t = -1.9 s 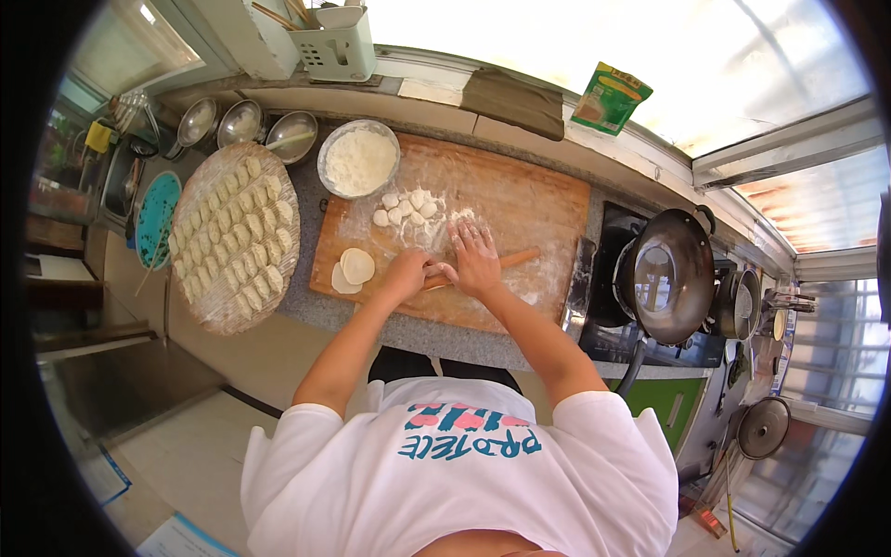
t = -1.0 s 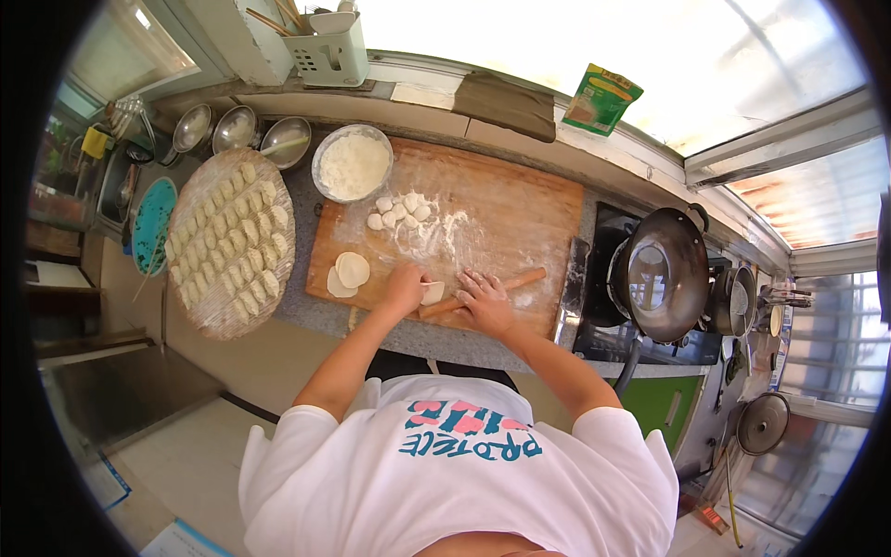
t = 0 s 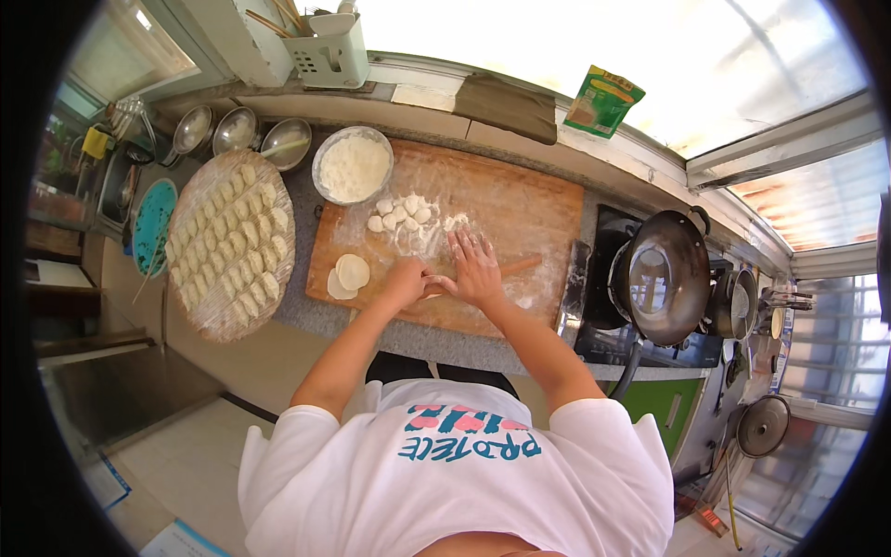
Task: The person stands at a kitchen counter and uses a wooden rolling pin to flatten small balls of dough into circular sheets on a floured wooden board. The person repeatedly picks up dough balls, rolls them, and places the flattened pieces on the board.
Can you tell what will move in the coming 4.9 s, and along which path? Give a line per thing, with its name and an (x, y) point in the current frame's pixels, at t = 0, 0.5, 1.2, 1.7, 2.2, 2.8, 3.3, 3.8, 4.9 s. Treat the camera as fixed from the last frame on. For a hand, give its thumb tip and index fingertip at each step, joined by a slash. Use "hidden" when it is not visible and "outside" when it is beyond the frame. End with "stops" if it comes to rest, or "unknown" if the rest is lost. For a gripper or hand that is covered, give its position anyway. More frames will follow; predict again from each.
wooden rolling pin: (482, 277) (480, 295) (478, 292) (484, 297) (475, 288) (478, 290) (481, 271) (477, 284) (496, 283)
left hand: (429, 280)/(426, 277) (430, 288)/(430, 284) (433, 288)/(434, 283) (422, 281)/(425, 281) (419, 283)/(421, 278) (427, 283)/(429, 281) (426, 274)/(428, 267) (424, 278)/(426, 275) (414, 322)/(421, 306)
right hand: (437, 281)/(452, 235) (448, 315)/(460, 284) (440, 304)/(457, 273) (455, 320)/(463, 292) (444, 308)/(457, 280) (445, 310)/(459, 281) (438, 277)/(458, 251) (439, 299)/(451, 271) (465, 299)/(474, 281)

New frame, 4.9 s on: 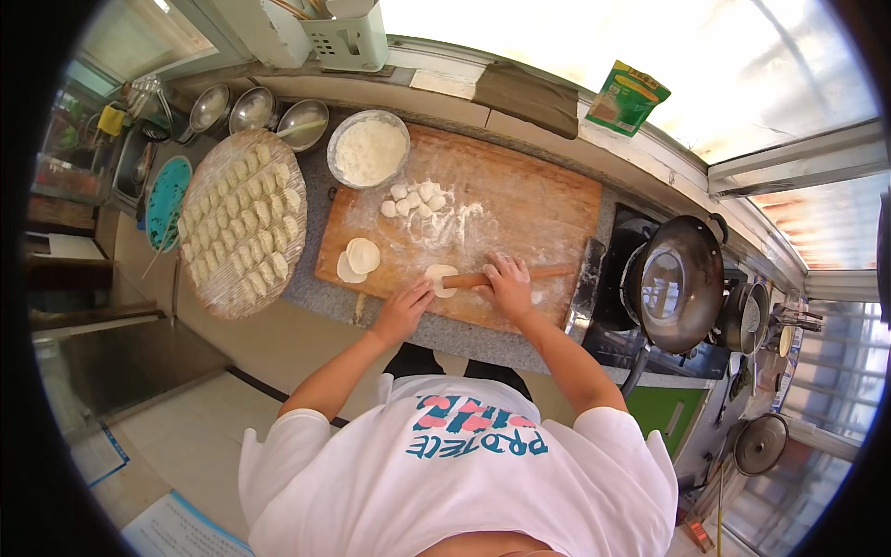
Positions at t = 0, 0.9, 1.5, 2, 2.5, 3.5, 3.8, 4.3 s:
round dough wrapper: (441, 280) (441, 280) (441, 280) (445, 283) (394, 261) (366, 252) stops
left hand: (423, 308)/(432, 292) (421, 317)/(435, 305) (424, 320)/(434, 313) (444, 280)/(440, 270) (390, 255)/(388, 245) (462, 261)/(453, 236) (486, 261)/(484, 222) (470, 249)/(463, 212)
right hand: (476, 289)/(487, 272) (483, 288)/(494, 272) (484, 287)/(494, 271) (487, 296)/(495, 279) (481, 298)/(491, 281) (480, 307)/(489, 288) (477, 308)/(485, 289) (477, 304)/(477, 287)

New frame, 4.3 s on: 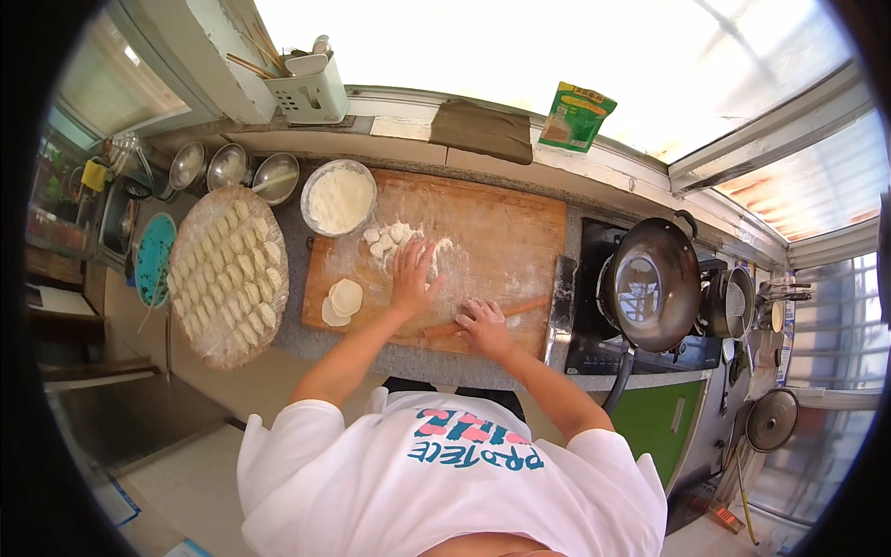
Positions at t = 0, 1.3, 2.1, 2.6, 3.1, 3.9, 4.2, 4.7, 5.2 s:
left hand: (446, 283)/(435, 248) (441, 304)/(448, 298) (429, 306)/(438, 278) (434, 306)/(442, 291) (444, 308)/(442, 295) (429, 298)/(433, 295) (432, 307)/(437, 302) stops
right hand: (460, 335)/(458, 318) (464, 340)/(467, 323) (448, 301)/(451, 294) (455, 307)/(458, 298) (457, 335)/(458, 313) (444, 315)/(453, 283) (441, 318)/(454, 291) (444, 324)/(458, 294) (444, 325)/(457, 298)

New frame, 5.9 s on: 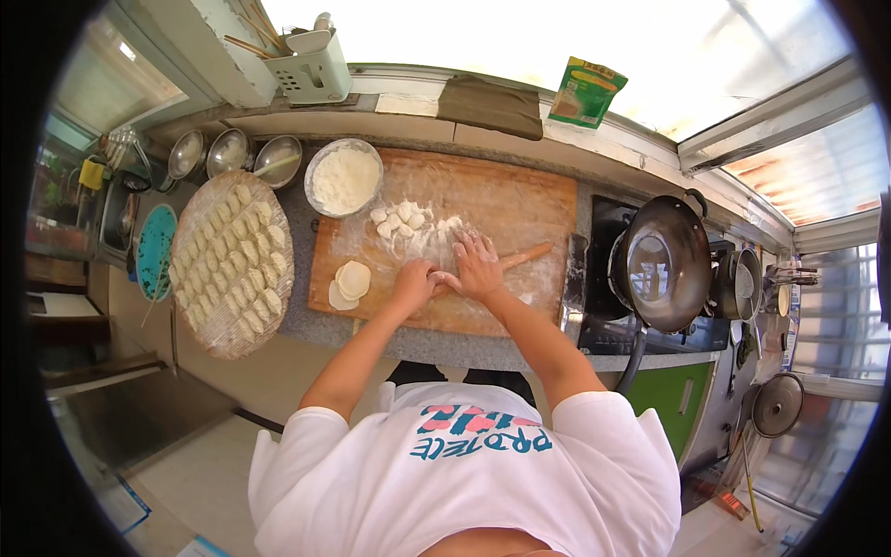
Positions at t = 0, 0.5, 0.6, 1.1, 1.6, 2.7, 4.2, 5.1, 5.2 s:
wooden rolling pin: (493, 267) (493, 269) (493, 277) (493, 277) (492, 271) (489, 276) (493, 294) (489, 279) (490, 292)
right hand: (442, 280)/(459, 252) (438, 281)/(459, 251) (445, 299)/(462, 268) (443, 293)/(459, 262) (441, 286)/(456, 253) (439, 290)/(456, 259) (456, 315)/(465, 289) (442, 295)/(457, 266) (452, 313)/(461, 287)

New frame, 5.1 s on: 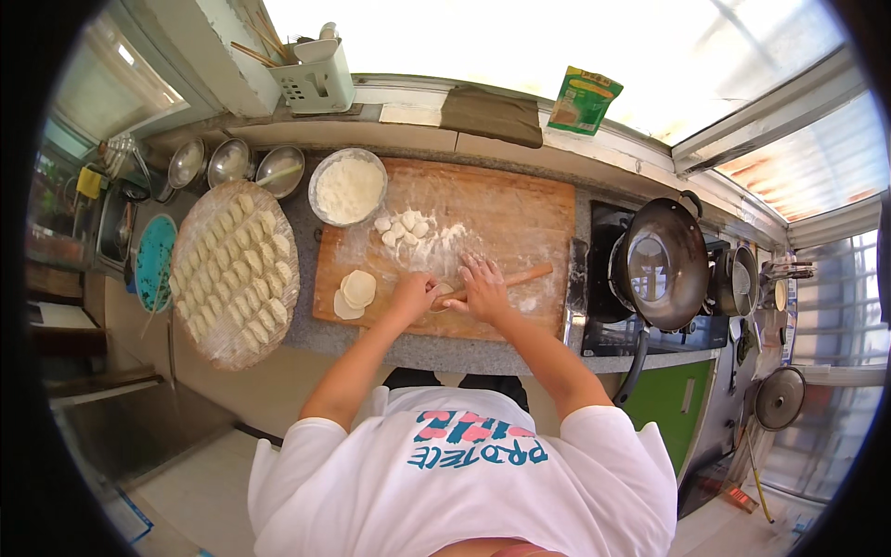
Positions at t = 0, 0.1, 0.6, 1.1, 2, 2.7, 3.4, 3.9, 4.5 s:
wooden rolling pin: (493, 285) (494, 298) (494, 286) (493, 281) (490, 293) (493, 304) (494, 301) (502, 308) (482, 290)
right hand: (447, 302)/(461, 273) (457, 320)/(465, 294) (447, 301)/(461, 272) (444, 296)/(460, 267) (448, 313)/(458, 286) (459, 325)/(464, 302) (453, 323)/(465, 288) (474, 328)/(474, 315) (447, 305)/(456, 278)

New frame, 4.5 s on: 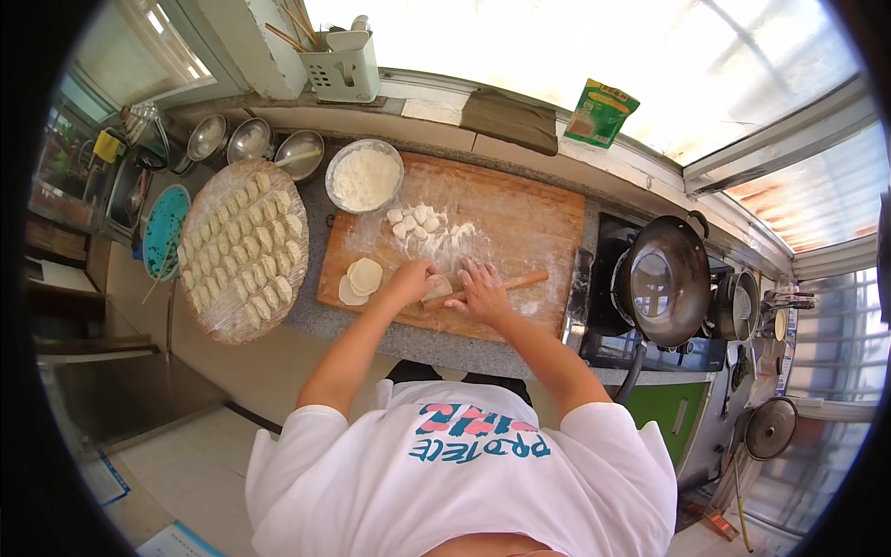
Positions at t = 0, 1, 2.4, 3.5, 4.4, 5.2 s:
wooden rolling pin: (486, 290) (484, 303) (489, 309) (487, 309) (489, 315) (494, 305)
white dough piece: (437, 288) (421, 287) (365, 274) stops
small white dough ball: hidden hidden (428, 260) (436, 280) hidden (445, 289)
left hand: (436, 281)/(435, 276) (419, 277)/(419, 273) (432, 266)/(424, 254) (442, 287)/(437, 277) (477, 290)/(480, 253) (443, 289)/(440, 281)
right hand: (450, 302)/(461, 276) (461, 317)/(464, 300) (463, 321)/(467, 304) (461, 323)/(465, 306) (463, 328)/(466, 310) (467, 316)/(471, 298)

